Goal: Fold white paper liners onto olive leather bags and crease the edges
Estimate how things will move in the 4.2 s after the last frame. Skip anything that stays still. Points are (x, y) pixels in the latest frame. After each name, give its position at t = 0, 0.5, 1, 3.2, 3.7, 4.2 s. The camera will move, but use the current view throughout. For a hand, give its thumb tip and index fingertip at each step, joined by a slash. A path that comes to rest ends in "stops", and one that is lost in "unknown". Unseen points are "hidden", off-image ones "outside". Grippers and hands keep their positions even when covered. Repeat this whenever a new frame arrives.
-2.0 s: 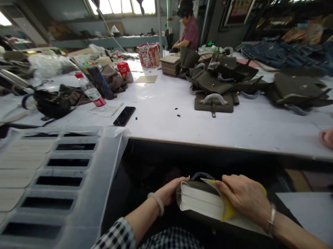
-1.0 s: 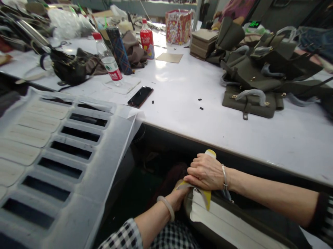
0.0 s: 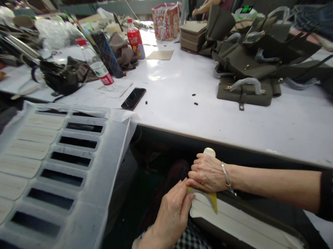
olive leather bag with white liner: (242, 223) (243, 234) (243, 229) hidden (250, 229) (255, 226)
yellow notched scraper: (207, 188) (222, 197) (200, 177) (196, 239) (204, 239) (207, 236)
left hand: (193, 193)/(197, 185) (188, 185)/(197, 181) (195, 189)/(199, 178) unknown
right hand: (186, 182)/(197, 179) (202, 181)/(215, 189) (193, 189)/(191, 176) (192, 222)/(175, 238) (196, 218)/(183, 232) (197, 218)/(185, 238)

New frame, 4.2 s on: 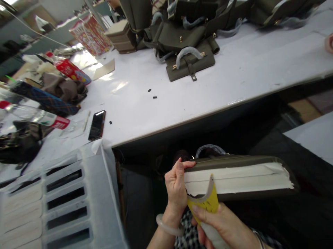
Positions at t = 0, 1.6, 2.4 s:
olive leather bag with white liner: (237, 178) (236, 185) (236, 175)
yellow notched scraper: (207, 211) hidden (230, 87)
left hand: (179, 162)/(194, 164) (185, 195)/(178, 172) (187, 192)/(178, 172)

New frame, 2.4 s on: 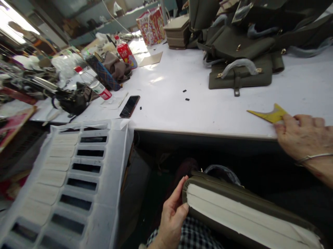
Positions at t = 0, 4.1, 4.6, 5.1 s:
olive leather bag with white liner: (250, 214) (246, 217) (250, 204) (240, 198)
yellow notched scraper: (281, 118) (296, 126) stops
olive base panel with four feet: hidden hidden outside (247, 234)
left hand: (189, 201)/(186, 178) (187, 203)/(186, 180) (181, 203)/(179, 181) (189, 197)/(184, 199)

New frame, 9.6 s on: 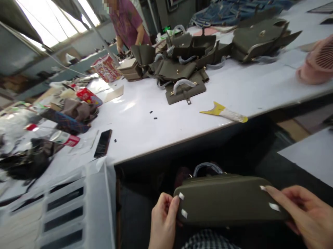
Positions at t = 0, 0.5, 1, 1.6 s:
olive leather bag with white liner: (219, 179) (220, 179) (220, 180) (225, 205)
olive base panel with four feet: (229, 203) (229, 203) (227, 204) (220, 211)
left hand: (179, 195)/(177, 209) (178, 195)/(176, 209) (176, 196)/(173, 201) (205, 217)/(204, 189)

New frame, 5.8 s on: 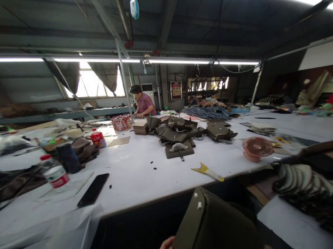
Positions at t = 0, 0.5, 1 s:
olive leather bag with white liner: hidden (157, 241) outside

